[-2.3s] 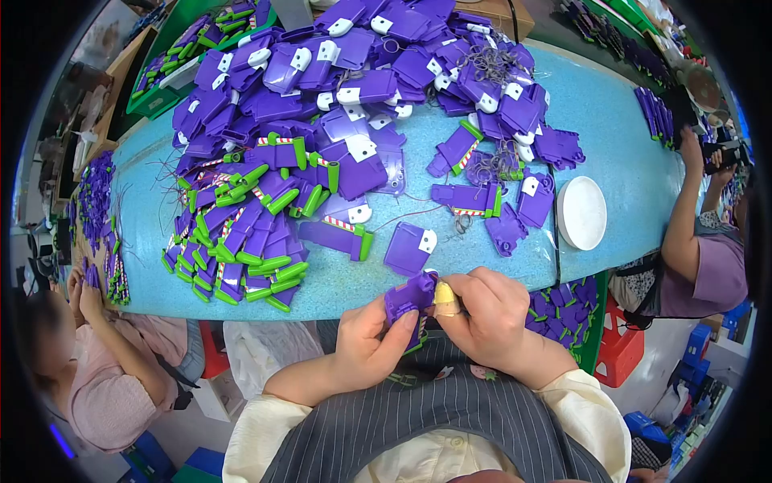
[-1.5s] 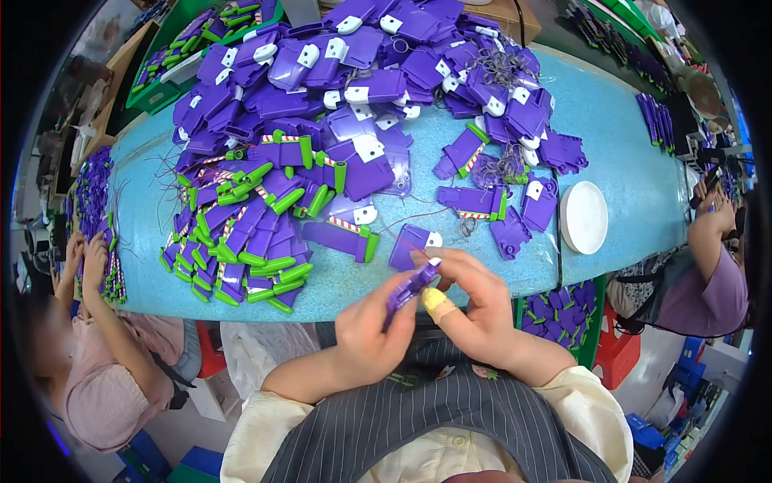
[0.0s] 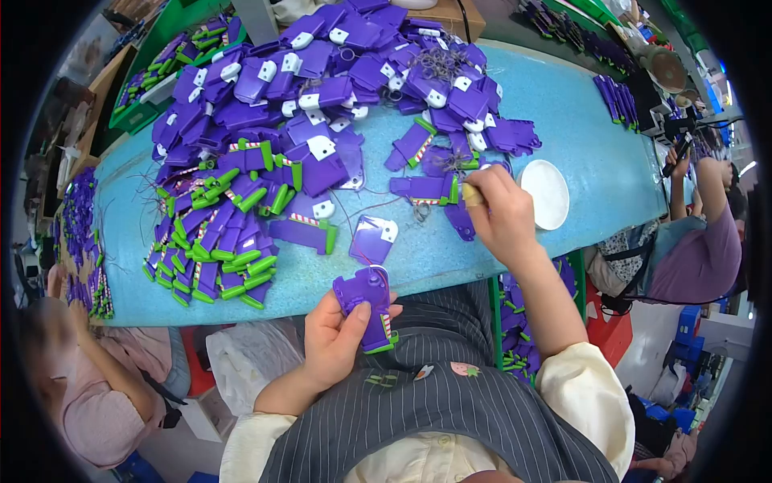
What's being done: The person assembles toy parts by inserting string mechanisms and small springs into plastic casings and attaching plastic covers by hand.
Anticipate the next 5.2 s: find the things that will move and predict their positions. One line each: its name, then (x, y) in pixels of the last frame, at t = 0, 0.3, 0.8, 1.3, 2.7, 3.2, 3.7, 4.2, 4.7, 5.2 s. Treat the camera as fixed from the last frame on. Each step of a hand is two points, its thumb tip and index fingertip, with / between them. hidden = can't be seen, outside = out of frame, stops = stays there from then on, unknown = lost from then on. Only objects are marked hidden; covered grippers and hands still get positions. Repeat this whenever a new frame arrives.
purple casing with green-tipped wing: (368, 308) (375, 225) (352, 158) (382, 163) (431, 259) (410, 276) (404, 304) (417, 313) (423, 318) (388, 292)
small metal torsion spring: hidden (469, 139) (424, 159) (451, 195) (563, 196) (562, 199) (433, 284) (440, 295) (448, 297) (387, 263)
left hand: (364, 306)/(374, 283) (359, 208)/(376, 186) (339, 144)/(356, 121) (395, 176)/(394, 157) (425, 258)/(433, 234) (405, 277)/(413, 246) (402, 312)/(412, 280) (410, 321)/(429, 296) (417, 322)/(437, 299) (378, 293)/(393, 260)
right hand: (471, 190)/(473, 182) (478, 151)/(473, 138) (448, 155)/(430, 157) (469, 186)/(462, 195) (573, 210)/(574, 201) (571, 215)/(575, 212) (449, 291)/(442, 282) (461, 295)/(459, 275) (473, 285)/(467, 284) (427, 271)/(419, 257)

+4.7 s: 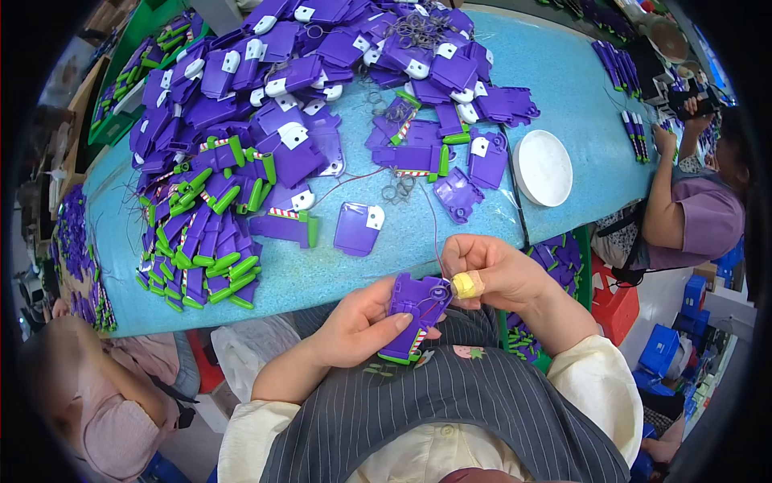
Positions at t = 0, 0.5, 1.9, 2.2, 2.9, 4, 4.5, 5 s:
purple casing with green-tipped wing: (415, 314) (378, 290) (342, 302) (342, 291) (336, 283) (353, 317) (391, 326) (401, 318)
small metal torsion spring: (440, 292) (373, 257) (332, 266) (336, 255) (332, 256) (346, 281) hidden hidden
purple cover with white corner: (358, 228) (358, 228) (349, 226) (347, 226) (347, 226) (346, 225) (398, 299) (397, 298)
left hand: (409, 319)/(430, 292) (363, 291)/(379, 252) (327, 303)/(334, 268) (335, 296)/(331, 262) (337, 295)/(324, 259) (335, 317)/(342, 279) (386, 331)/(391, 282) (404, 325)/(404, 291)
right hand: (467, 280)/(462, 276) (415, 266)/(406, 249) (377, 227)/(372, 206) (364, 311)/(343, 270) (362, 316)/(343, 265) (363, 252)/(359, 207) (417, 297)/(404, 272) (412, 295)/(403, 262)

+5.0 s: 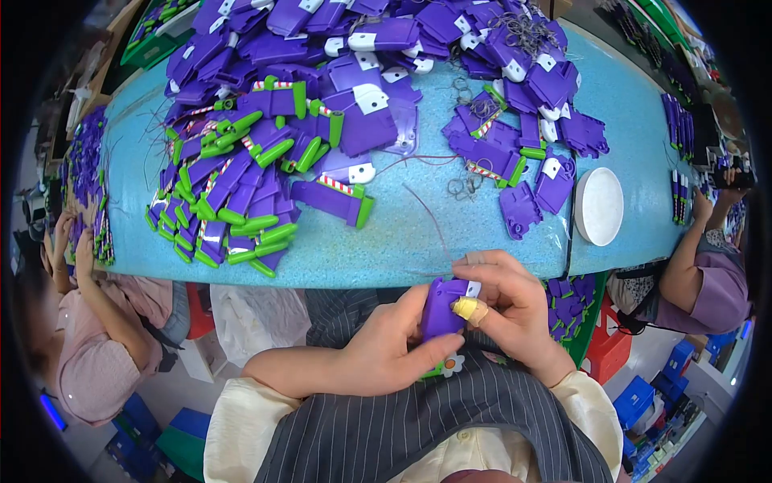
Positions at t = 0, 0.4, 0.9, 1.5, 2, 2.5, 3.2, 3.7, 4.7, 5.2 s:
purple casing with green-tipped wing: (439, 324) (445, 315) (419, 288) (443, 280) (654, 200) (634, 203) stops
purple cover with white corner: (448, 307) (457, 304) (408, 278) (442, 273) (659, 184) (636, 188) stops
green-tipped purple wing with string: (333, 199) (333, 199) (333, 199) (333, 199) (333, 199) (333, 199) (333, 199) (446, 292) (416, 313) (420, 313)
purple casing half: hidden hidden hidden hidden hidden hidden (260, 299) (375, 242) (414, 270) (421, 276)
purple cover with white corner: (365, 121) (365, 121) (365, 121) (365, 121) (389, 149) (419, 185) (424, 220) stops
left hand: (447, 336)/(454, 299) (442, 324)/(450, 294) (408, 302)/(410, 268) (447, 290)/(447, 267) (374, 143)/(368, 96) (414, 208)/(409, 158) (247, 288)/(260, 270) (366, 249)/(393, 226) (413, 287)/(425, 262) (422, 299)/(427, 269)
right hand: (462, 307)/(463, 271) (480, 314)/(489, 296) (462, 317)/(474, 284) (468, 302)/(468, 284) (660, 195)/(664, 188) (451, 260)/(499, 176) (367, 249)/(390, 169) (468, 319)/(474, 299) (450, 292)/(450, 269) (452, 276)/(469, 275)

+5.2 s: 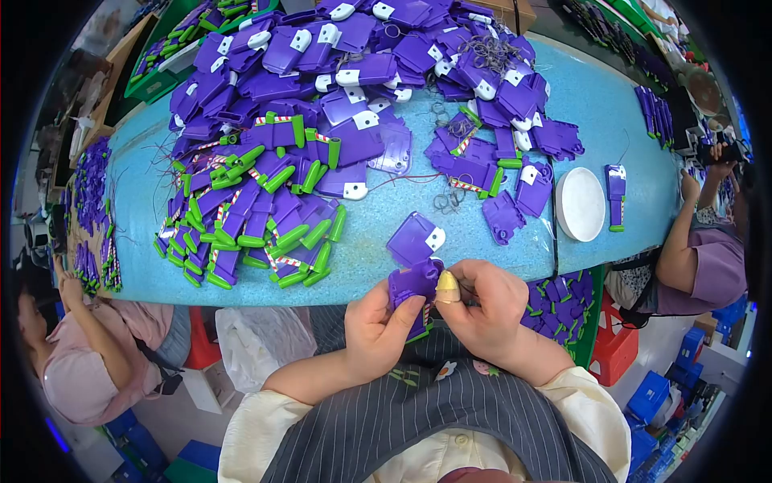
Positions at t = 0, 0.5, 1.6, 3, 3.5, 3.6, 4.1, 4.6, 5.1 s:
green-tipped purple wing with string: (417, 318) (407, 305) (417, 330) (449, 272) (469, 253) (468, 254) (432, 229) (446, 263) (444, 265)
purple casing half: (414, 281) (411, 294) (426, 293) (443, 226) (494, 250) (494, 252) (496, 268) (452, 199) (446, 201)
small metal torsion spring: hidden hidden hidden (478, 239) hidden hidden hidden (492, 217) (501, 218)
left hand: (417, 302)/(419, 276) (413, 302)/(413, 286) (421, 312)/(435, 288) (445, 241)/(451, 213) (469, 258)/(490, 236) (467, 257)/(490, 233) (472, 264)/(492, 244) (454, 206)/(463, 197) (445, 211)/(459, 205)
right hand: (442, 278)/(457, 276) (446, 251)/(444, 245) (458, 261)/(451, 266) (500, 242)/(516, 248) (511, 239)/(510, 251) (505, 240)/(507, 251) (502, 240)/(508, 258) (508, 246)/(501, 205) (504, 235)/(511, 223)

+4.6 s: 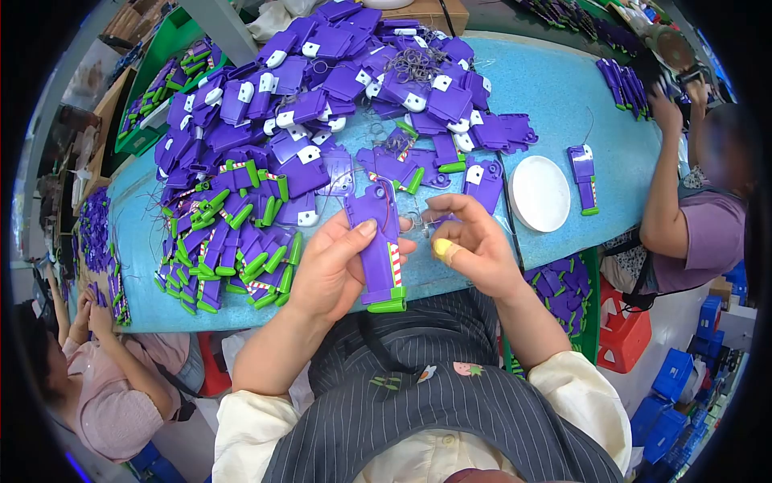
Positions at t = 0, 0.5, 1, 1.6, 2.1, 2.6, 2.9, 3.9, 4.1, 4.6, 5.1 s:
green-tipped purple wing with string: (384, 273) (382, 274) (393, 278) (401, 282) (403, 258) (407, 281) (402, 283) (381, 324) (400, 335) (384, 336) (369, 334)
purple casing half: (372, 214) (371, 216) (380, 220) (389, 223) (377, 204) (401, 222) (404, 224) (367, 284) (393, 288) (394, 307) (355, 293)
small metal torsion spring: (422, 223) (430, 223) (436, 231) (435, 228) (436, 219) (447, 219) (446, 218) (565, 198) (495, 273) (405, 298) (365, 277)
left hand: (370, 220)/(386, 210) (368, 225)/(386, 218) (376, 232)/(396, 223) (386, 230)/(406, 223) (381, 220)/(390, 204) (388, 230)/(412, 226) (386, 235)/(415, 231) (366, 306)/(376, 272) (392, 314)/(404, 277) (380, 328)/(395, 300) (358, 315)/(361, 279)
right hand: (441, 249)/(432, 210) (437, 239)/(441, 226) (445, 246)/(451, 231) (438, 245)/(447, 233) (437, 237)/(446, 218) (447, 247)/(452, 238) (453, 246)/(455, 239) (577, 218)/(580, 211) (505, 287)/(502, 270) (424, 294)/(428, 285) (388, 351)/(379, 294)

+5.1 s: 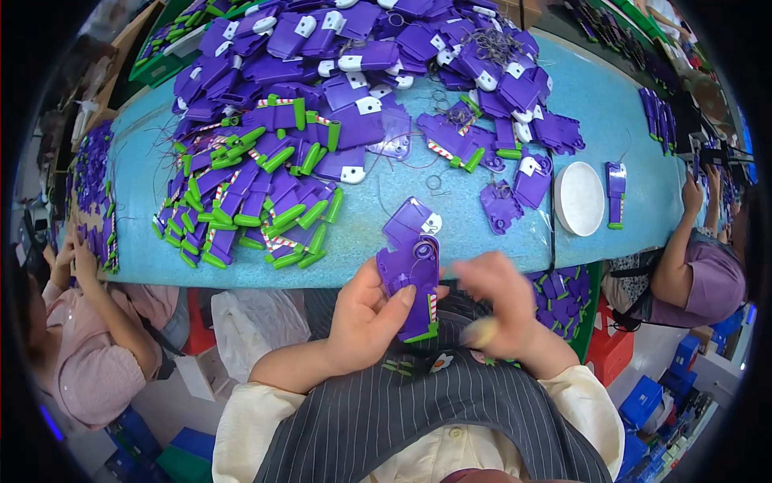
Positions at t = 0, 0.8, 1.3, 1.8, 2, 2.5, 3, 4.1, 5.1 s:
green-tipped purple wing with string: (419, 313) (398, 339) (426, 352) (424, 335) (432, 332) (443, 276) (448, 287) (618, 208) (618, 208)
purple casing half: (409, 266) (385, 290) (425, 306) (432, 295) (438, 303) (403, 252) (426, 272) (614, 178) (614, 178)
purple cover with white corner: (411, 222) (405, 225) (441, 307) (437, 291) (443, 297) (406, 248) (429, 269) (614, 175) (614, 175)
small metal torsion spring: (423, 250) (396, 274) hidden hidden hidden hidden hidden hidden hidden
purple cover with white corner: (359, 123) (359, 123) (359, 123) (359, 123) (359, 123) (359, 123) (359, 123) (425, 271) (410, 243)
purple casing half: hidden hidden hidden hidden hidden hidden hidden (408, 291) (364, 242)
left hand: (410, 291)/(416, 250) (389, 317)/(396, 277) (433, 335)/(447, 295) (424, 309)/(434, 290) (433, 319)/(442, 293) (405, 265)/(411, 242) (430, 282)/(430, 265) (409, 299)/(420, 257) (356, 250)/(374, 228)
right hand: (453, 335)/(451, 271) (413, 231)/(431, 209) (454, 308)/(446, 283) (450, 297)/(449, 277) (464, 305)/(473, 294) (450, 311)/(457, 285) (446, 303)/(447, 290) (432, 303)/(441, 237) (484, 271)/(469, 274)

